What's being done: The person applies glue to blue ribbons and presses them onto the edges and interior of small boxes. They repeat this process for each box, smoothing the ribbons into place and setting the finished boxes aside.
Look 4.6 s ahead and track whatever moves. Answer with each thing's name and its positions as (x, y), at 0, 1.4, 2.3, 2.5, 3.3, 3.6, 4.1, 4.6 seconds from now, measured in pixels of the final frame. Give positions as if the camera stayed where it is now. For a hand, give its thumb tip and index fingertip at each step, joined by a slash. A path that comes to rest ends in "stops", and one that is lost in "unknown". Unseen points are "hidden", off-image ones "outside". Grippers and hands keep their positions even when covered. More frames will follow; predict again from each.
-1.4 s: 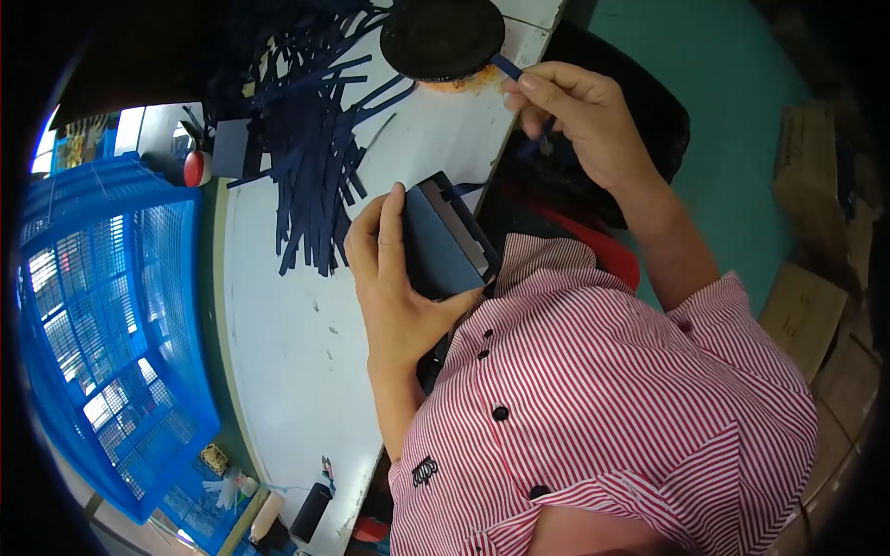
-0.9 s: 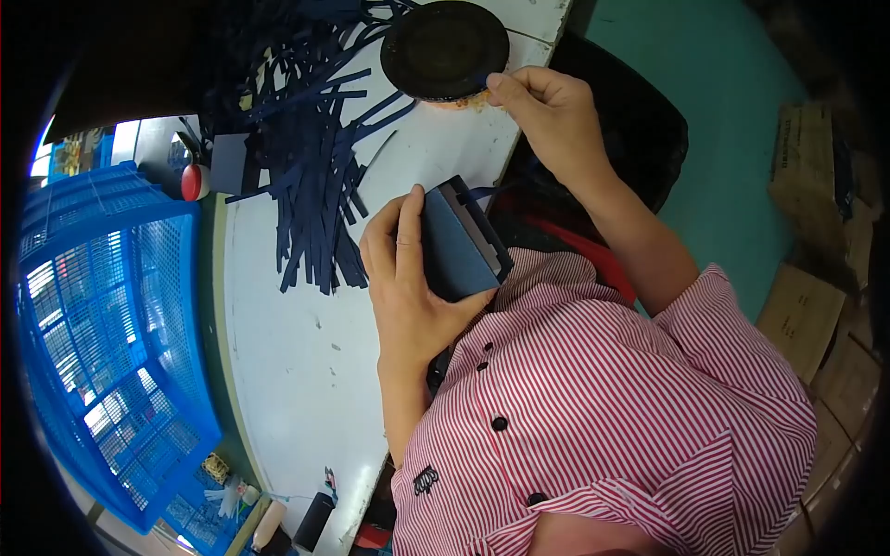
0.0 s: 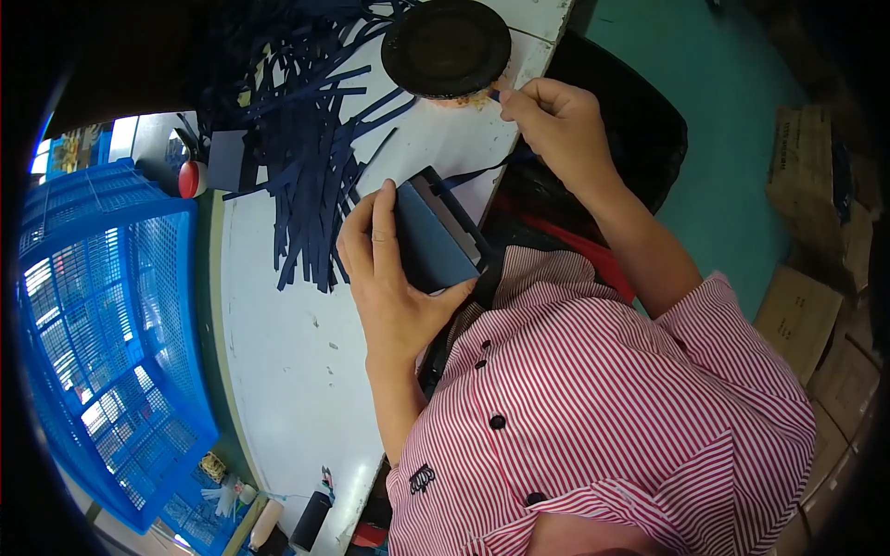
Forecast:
small navy box: (437, 234) (373, 303) (374, 291) (377, 294) (402, 378) (380, 373) (343, 361) (334, 362)
navy ribbon strip: (501, 161) (428, 233) (416, 203) (404, 219) (372, 330) (336, 372) hidden hidden
left hand: (471, 270)/(389, 184) (430, 311)/(298, 287) (419, 302)/(308, 269) (427, 303)/(309, 272) (336, 437)/(364, 273) (375, 412)/(362, 302) (363, 395)/(322, 319) (361, 399)/(316, 321)
right hand: (501, 98)/(502, 114) (437, 296)/(446, 280) (411, 279)/(422, 264) (405, 281)/(410, 259) (404, 322)/(408, 325) (353, 302)/(353, 300) (317, 255)/(312, 252) (342, 280)/(355, 277)

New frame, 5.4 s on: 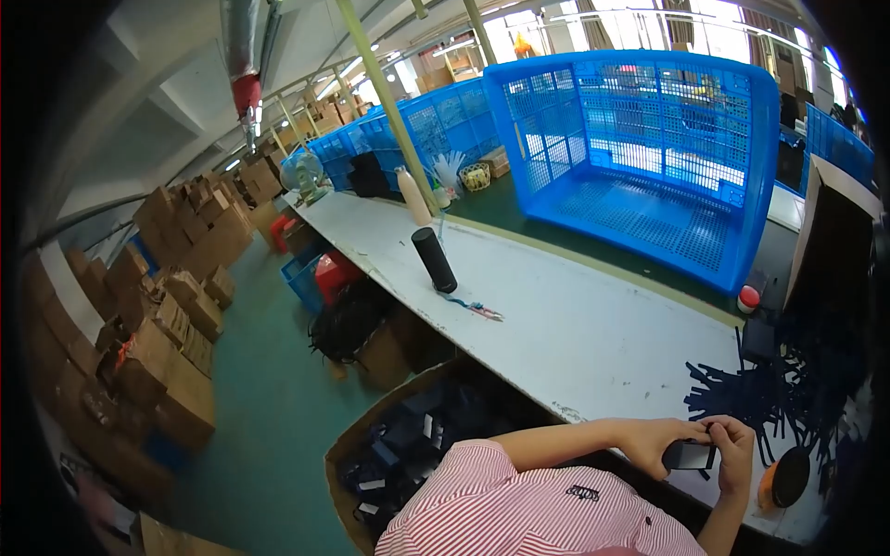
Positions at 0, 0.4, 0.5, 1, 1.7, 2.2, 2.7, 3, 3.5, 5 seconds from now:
small navy box: (688, 455) (696, 453) (692, 455) (700, 458) (706, 473) (711, 470) (715, 466) (718, 464) (719, 463) (730, 449)
navy ribbon strip: hidden hidden hidden (698, 444) (703, 456) (705, 457) (707, 456) (708, 457) (709, 457) (714, 454)
navy ribbon strip: (706, 459) (718, 448) (723, 447) (741, 436) (775, 516) (779, 505) (774, 508) (778, 503) (775, 497) (753, 472)
left hand: (657, 478)/(711, 441) (661, 484)/(715, 444) (665, 477)/(718, 439) (676, 470)/(723, 449) (688, 499)/(722, 456) (691, 501)/(728, 453) (689, 500)/(738, 445) (691, 497)/(742, 441) (693, 493)/(745, 439) (714, 471)/(760, 421)
right hand: (712, 425)/(705, 426) (746, 408)/(730, 416) (752, 411)/(731, 416) (763, 419)/(751, 415) (778, 514)/(767, 519) (783, 503)/(771, 512) (779, 506)/(766, 514) (779, 500)/(768, 509) (776, 496)/(765, 504) (748, 452)/(745, 456)

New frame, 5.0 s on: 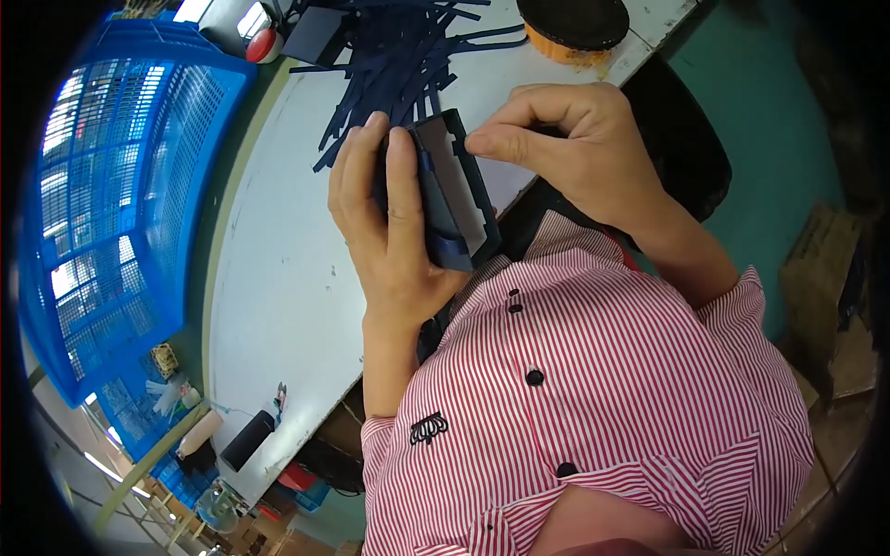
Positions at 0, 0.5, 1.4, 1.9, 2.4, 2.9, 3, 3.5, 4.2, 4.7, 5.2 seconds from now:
small navy box: (448, 192) (449, 197) (457, 203) (434, 197) (426, 173) (490, 171) (502, 169) (528, 166) (522, 167) (511, 159) (499, 150)
navy ribbon strip: (445, 245) (457, 243) (458, 243) (422, 237) (414, 200) (478, 201) (492, 198) (516, 193) (511, 196) (498, 189) (485, 181)
navy ribbon strip: (535, 131) (518, 134) (504, 142) (478, 146) (564, 182) (607, 103) (619, 137) (607, 126) (617, 128) (607, 127) (593, 126)
left hand: (489, 205)/(396, 122) (466, 196)/(417, 134) (463, 207)/(430, 139) (468, 216)/(394, 128) (456, 205)/(398, 112) (496, 208)/(476, 105) (510, 208)/(493, 105) (531, 201)/(523, 98) (526, 206)/(515, 97) unknown
right hand: (474, 148)/(483, 143) (462, 155)/(481, 146) (452, 155)/(480, 163) (529, 185)/(502, 148) (670, 233)/(613, 231) (649, 92)/(631, 103) (640, 76)/(618, 88) (610, 56)/(598, 72) (623, 56)/(609, 77) (612, 60)/(604, 82) (605, 78)/(596, 96)

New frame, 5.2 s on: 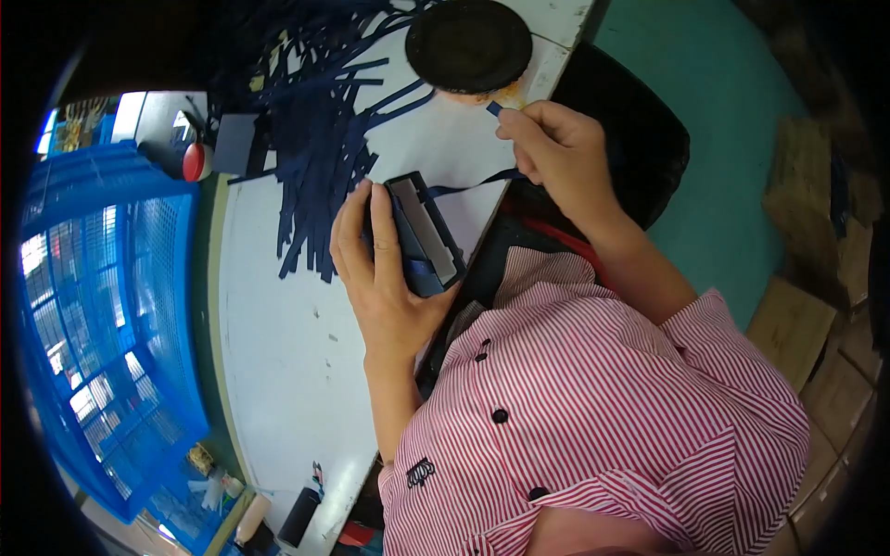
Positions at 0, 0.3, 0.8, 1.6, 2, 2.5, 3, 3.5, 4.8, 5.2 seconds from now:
small navy box: (421, 235) (378, 259) (369, 310) (361, 308) (358, 312) (357, 322) (401, 491) hidden hidden hidden
small navy box: (239, 143) (239, 143) (239, 143) (239, 143) (239, 143) (239, 143) (239, 143) (239, 143) (281, 376) (335, 355)
navy ribbon strip: (417, 268) (389, 303) (392, 356) (378, 342) (379, 341) hidden hidden hidden hidden hidden
navy ribbon strip: (503, 175) (449, 212) (425, 243) (403, 249) (398, 235) (364, 275) hidden hidden hidden hidden
left hand: (443, 257)/(383, 182) (419, 256)/(317, 219) (407, 283)/(300, 294) (388, 289)/(297, 291) (377, 294)/(298, 293) (369, 318)/(303, 312) (420, 478)/(373, 501) (274, 365)/(238, 362) (279, 418)/(287, 335) (369, 367)/(312, 342)
right hand: (502, 123)/(500, 141) (460, 261)/(455, 252) (427, 313)/(432, 298) (407, 310)/(421, 306) (383, 314)/(403, 300) (385, 315)/(396, 305) (361, 340)/(346, 331) (398, 314)/(399, 308) (336, 260)/(337, 248) (346, 228)/(332, 227)

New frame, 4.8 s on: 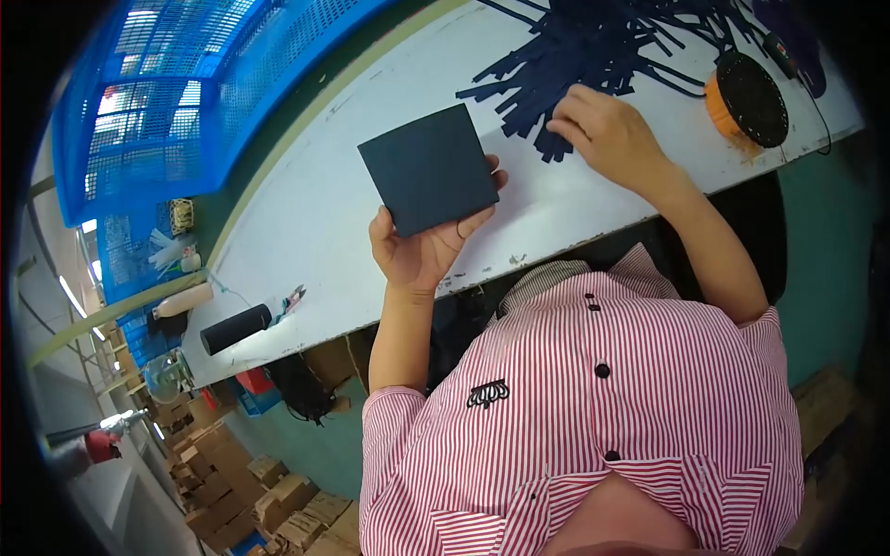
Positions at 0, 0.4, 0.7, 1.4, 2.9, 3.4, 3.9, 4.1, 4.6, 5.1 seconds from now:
small navy box: (428, 168) (477, 202) (473, 201) (473, 201) (507, 193) (507, 190) (505, 189) (507, 188) (514, 175) (638, 202)
navy ribbon strip: hidden (586, 115) (599, 107) (594, 117) (777, 148) (767, 145) (764, 141) (766, 148) (732, 161) (671, 186)
left hand: (384, 206)/(452, 143) (478, 240)/(456, 172) (551, 177)/(536, 112) (609, 154)/(619, 160) (512, 217)/(477, 155) (509, 221)/(478, 151) (503, 220)/(476, 148) (503, 219)/(480, 146) (522, 222)/(472, 136) (614, 269)/(592, 128)
right hand: (557, 129)/(566, 122) (597, 116)/(582, 104) (607, 112)/(598, 83) (602, 133)/(589, 122) (781, 151)/(772, 159) (770, 148)/(765, 162) (766, 144)/(761, 160) (768, 150)/(762, 166) (772, 158)/(765, 170) (687, 190)/(681, 187)

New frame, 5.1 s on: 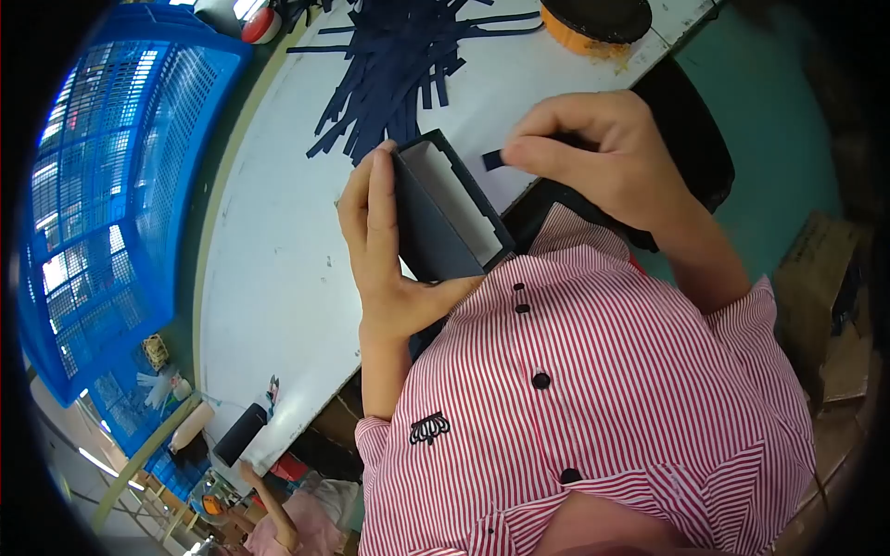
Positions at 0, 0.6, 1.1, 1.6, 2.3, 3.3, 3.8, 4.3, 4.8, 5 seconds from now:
small navy box: (445, 208) (443, 223) (447, 219) (432, 230) (412, 224) (524, 178) (572, 145) (572, 139) (569, 137) (564, 138)
navy ribbon strip: (496, 158) (516, 137) (485, 135) (441, 171) (462, 153) (598, 133) (592, 124) (595, 121) (604, 117) (610, 116)
left hand: (497, 264)/(378, 151) (491, 260)/(390, 157) (476, 251)/(426, 166) (470, 262)/(365, 170) (471, 275)/(334, 154) (522, 240)/(468, 112) (556, 219)/(527, 88) (558, 212)/(526, 82) (555, 216)/(524, 83) (553, 217)/(519, 86)
right hand: (514, 154)/(514, 150) (456, 163)/(474, 157) (457, 162)/(468, 149) (446, 171)/(468, 179) (498, 174)/(468, 165) (635, 79)/(620, 97) (627, 42)/(613, 57) (614, 42)/(602, 59) (620, 42)/(607, 61) (621, 48)/(608, 66)

